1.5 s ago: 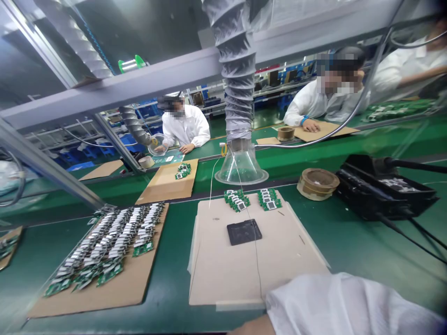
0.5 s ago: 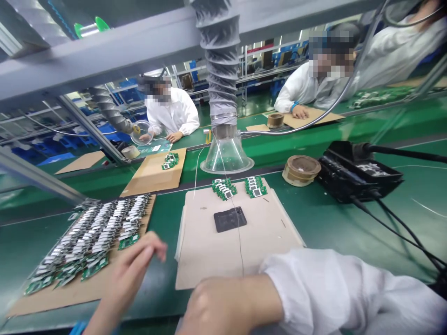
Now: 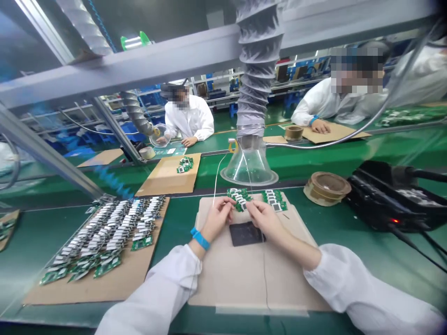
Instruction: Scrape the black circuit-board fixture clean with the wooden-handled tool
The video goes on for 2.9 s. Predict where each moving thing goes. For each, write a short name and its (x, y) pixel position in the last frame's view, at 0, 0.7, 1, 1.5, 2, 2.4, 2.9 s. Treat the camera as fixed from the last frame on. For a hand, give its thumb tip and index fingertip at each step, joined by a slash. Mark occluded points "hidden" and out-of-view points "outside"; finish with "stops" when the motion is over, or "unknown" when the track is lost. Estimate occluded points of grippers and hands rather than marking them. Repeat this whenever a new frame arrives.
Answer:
left hand: (234, 201)/(234, 202) (232, 204)/(233, 209) (232, 204)/(233, 209) (237, 207)/(238, 210) (240, 210)/(241, 213) (240, 212)/(242, 215) (246, 217)/(248, 219)
right hand: (245, 201)/(253, 215) (238, 204)/(235, 208) (239, 206)/(235, 208) (244, 200)/(243, 207) (246, 198)/(244, 205) (247, 199)/(245, 205) (273, 207)/(266, 207)

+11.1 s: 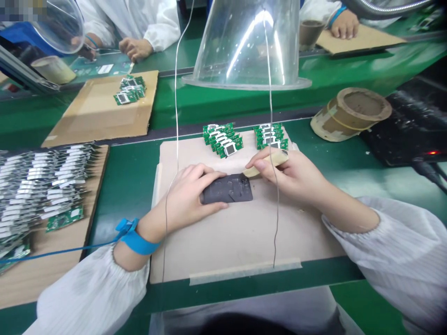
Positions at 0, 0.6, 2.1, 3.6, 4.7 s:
right hand: (256, 163)/(252, 174) (256, 154)/(259, 173) (251, 154)/(252, 168) (257, 166)/(251, 173) (258, 176)/(249, 177)

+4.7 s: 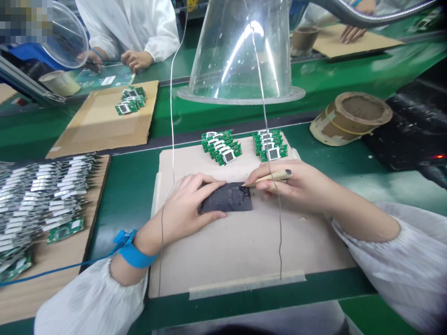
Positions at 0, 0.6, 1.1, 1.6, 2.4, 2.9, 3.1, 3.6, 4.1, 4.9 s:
wooden-handled scraping tool: (267, 179) (268, 179) (268, 177) (269, 177) (269, 175) (267, 177) (267, 177) (265, 177) (261, 171) (262, 173)
right hand: (257, 185)/(247, 186) (257, 187)/(248, 186) (258, 186)/(248, 185) (257, 183)/(249, 185) (257, 180)/(251, 189) (256, 182)/(251, 188) (256, 183)/(249, 186) (255, 180)/(252, 186) (250, 169)/(253, 181) (253, 170)/(259, 185)

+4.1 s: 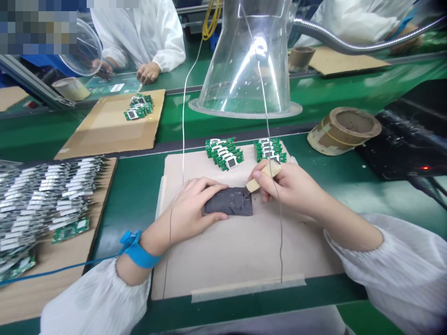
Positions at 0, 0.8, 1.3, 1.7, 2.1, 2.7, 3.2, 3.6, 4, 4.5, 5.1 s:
left hand: (228, 216)/(229, 188) (228, 217)/(228, 189) (236, 221)/(230, 196) stops

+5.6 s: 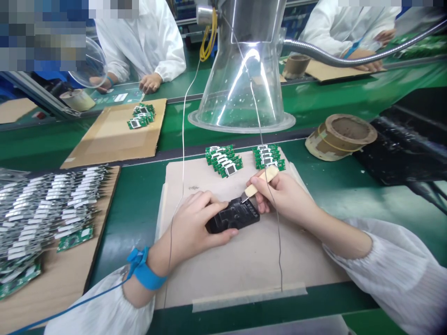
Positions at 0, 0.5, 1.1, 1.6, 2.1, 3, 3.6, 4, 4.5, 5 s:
wooden-handled scraping tool: (261, 182) (265, 177) (270, 189) (268, 191) (268, 192) (268, 188) (267, 191) (268, 191) (268, 197) (269, 198)
right hand: (249, 178)/(252, 191) (259, 171)/(253, 181) (256, 181)/(260, 197) (251, 186)/(256, 202) (251, 186)/(253, 202) (252, 187)/(254, 195) (251, 195)/(256, 201) (250, 189)/(254, 198) (251, 196)/(257, 206) (251, 195)/(258, 204)

